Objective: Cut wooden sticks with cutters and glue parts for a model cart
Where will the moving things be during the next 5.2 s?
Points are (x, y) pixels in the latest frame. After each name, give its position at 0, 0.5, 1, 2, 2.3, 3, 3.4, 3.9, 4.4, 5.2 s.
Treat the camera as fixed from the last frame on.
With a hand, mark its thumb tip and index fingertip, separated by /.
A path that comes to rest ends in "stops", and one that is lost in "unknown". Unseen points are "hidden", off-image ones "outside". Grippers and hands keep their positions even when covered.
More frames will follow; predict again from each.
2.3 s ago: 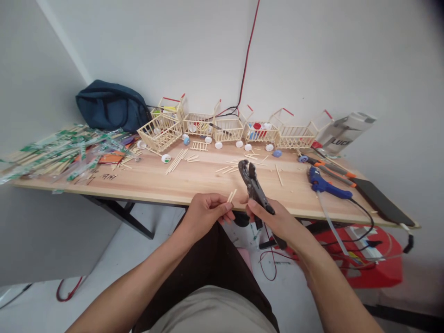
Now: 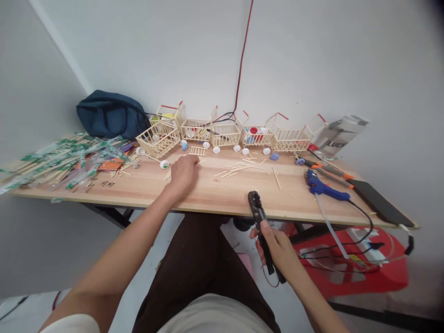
black cutters: (261, 222) (258, 226) (257, 227) (261, 181) (257, 183) (255, 186) (256, 217) (252, 215) (254, 212) (255, 214)
right hand: (262, 223)/(252, 237) (259, 227)/(249, 243) (259, 228)/(249, 244) (245, 191)/(248, 199) (241, 194)/(243, 202) (245, 200)/(247, 209) (258, 227)/(247, 227) (252, 226)/(247, 233) (254, 218)/(254, 236) (254, 219)/(255, 237)

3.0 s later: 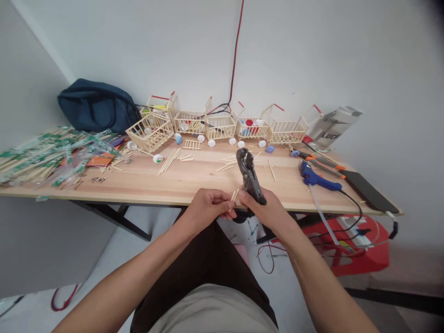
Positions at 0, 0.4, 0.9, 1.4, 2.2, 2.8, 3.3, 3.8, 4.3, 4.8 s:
black cutters: (250, 179) (251, 209) (247, 207) (249, 204) (251, 206) (251, 205) (260, 212) (257, 214) (236, 259) (272, 193)
left hand: (239, 203)/(236, 208) (228, 199)/(228, 207) (218, 206)/(223, 209) (226, 202)/(230, 205) (235, 203)/(235, 205) (234, 203)/(235, 204) (199, 164)/(200, 167) (189, 155)/(191, 158) (217, 169)/(217, 169) (237, 193)/(229, 196)
right hand: (240, 193)/(242, 201) (253, 219)/(242, 219) (247, 218)/(242, 225) (249, 210)/(249, 227) (249, 211)/(251, 228) (245, 212)/(253, 231) (253, 211)/(253, 234) (253, 216)/(248, 237) (236, 271)/(227, 290) (252, 204)/(248, 211)

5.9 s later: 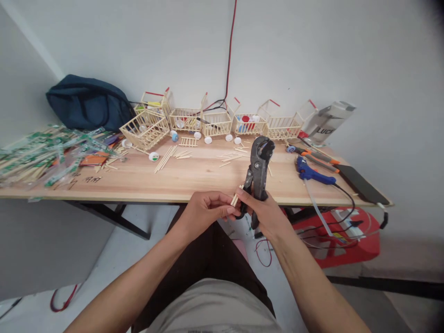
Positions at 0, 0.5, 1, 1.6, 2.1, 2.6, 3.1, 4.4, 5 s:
black cutters: (257, 174) (265, 174) (269, 183) (263, 180) (261, 190) (261, 197) (257, 194) (260, 202) (262, 202)
left hand: (237, 209)/(238, 207) (238, 202)/(237, 209) (240, 205)/(237, 210) (240, 203)/(235, 207) (235, 195)/(231, 196) (237, 191)/(231, 202) (239, 195)/(232, 206) (240, 197)/(234, 210) (244, 199)/(243, 206)
right hand: (236, 190)/(238, 202) (241, 187)/(243, 197) (243, 191)/(245, 196) (243, 192)/(245, 198) (236, 202)/(235, 205) (232, 210)/(236, 209) (234, 211)/(232, 211) (236, 209)/(234, 213) (236, 209)/(235, 217)

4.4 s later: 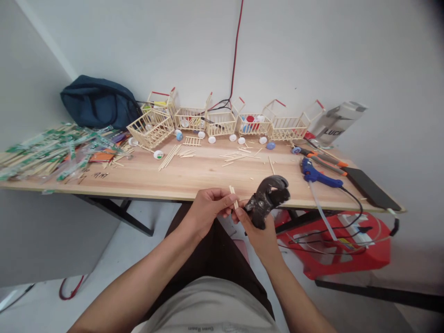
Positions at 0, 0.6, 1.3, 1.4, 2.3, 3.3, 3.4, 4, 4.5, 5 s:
black cutters: (262, 203) (263, 202) (262, 211) (261, 213) (261, 214) (262, 218) (263, 219) (276, 217) (251, 231) (252, 230)
short wooden sticks: (234, 197) (239, 194) (238, 203) (239, 205) (243, 206) (249, 207) (250, 208) (230, 182) hidden hidden
left hand: (241, 196)/(234, 209) (245, 199)/(244, 205) (245, 206)/(243, 213) (245, 208)/(244, 214) (248, 209)/(246, 216) (253, 212)/(251, 217) (254, 214)/(251, 220) (231, 184)/(229, 187) (188, 152)/(189, 156) (224, 157)/(225, 159)
right hand: (236, 209)/(235, 212) (237, 209)/(235, 217) (268, 224)/(255, 227) (269, 228)/(255, 231) (265, 230)/(273, 244) (262, 231)/(272, 242) (263, 231)/(271, 244) (281, 225)/(277, 250) (255, 237)/(254, 260) (255, 235)/(253, 260)

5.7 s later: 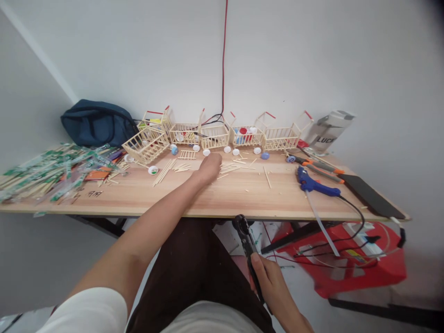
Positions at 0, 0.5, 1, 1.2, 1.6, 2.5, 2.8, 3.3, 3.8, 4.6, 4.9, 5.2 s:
black cutters: (248, 247) (247, 248) (245, 249) (244, 249) (243, 249) (226, 180) (230, 176) (222, 178) (218, 177) (231, 175) (249, 195) (247, 214)
short wooden sticks: hidden hidden (205, 168) (201, 169) (201, 170) (225, 194) (227, 194) hidden hidden (223, 200) (221, 196) (227, 200)
left hand: (217, 169)/(220, 170) (215, 172)/(219, 173) (211, 170)/(209, 170) (207, 171)/(204, 174) (203, 174)/(203, 175) (222, 202)/(222, 206) (226, 201)/(224, 206) (223, 196)/(227, 196) (222, 196)/(225, 198) (227, 202)/(225, 213) (224, 203)/(221, 213) (223, 206)/(221, 220)
right hand: (252, 254)/(250, 281) (250, 255)/(249, 282) (248, 256)/(247, 284) (246, 256)/(246, 283) (244, 259)/(244, 283) (228, 193)/(231, 197) (230, 192)/(232, 194) (227, 191)/(229, 192) (226, 190)/(227, 191) (224, 192)/(229, 195) (244, 204)/(245, 218) (249, 223)/(243, 235)

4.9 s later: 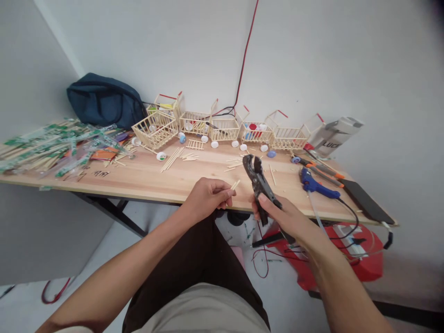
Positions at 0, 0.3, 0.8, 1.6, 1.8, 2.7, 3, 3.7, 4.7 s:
black cutters: (261, 188) (256, 206) (251, 206) (255, 214) (257, 216) (252, 243) (261, 247) (257, 193) (240, 161)
left hand: (237, 193)/(233, 203) (235, 196)/(232, 209) (229, 199)/(229, 206) (234, 210)/(237, 210) (238, 211)/(239, 211) (240, 234)/(240, 235) (245, 240)/(246, 241) (237, 190)/(240, 192) (222, 157)/(225, 159)
right hand: (257, 195)/(254, 209) (260, 214)/(250, 225) (252, 216)/(251, 227) (256, 224)/(261, 241) (256, 225)/(259, 241) (246, 247)/(248, 266) (254, 252)/(255, 265) (251, 203)/(251, 210) (236, 168)/(241, 181)

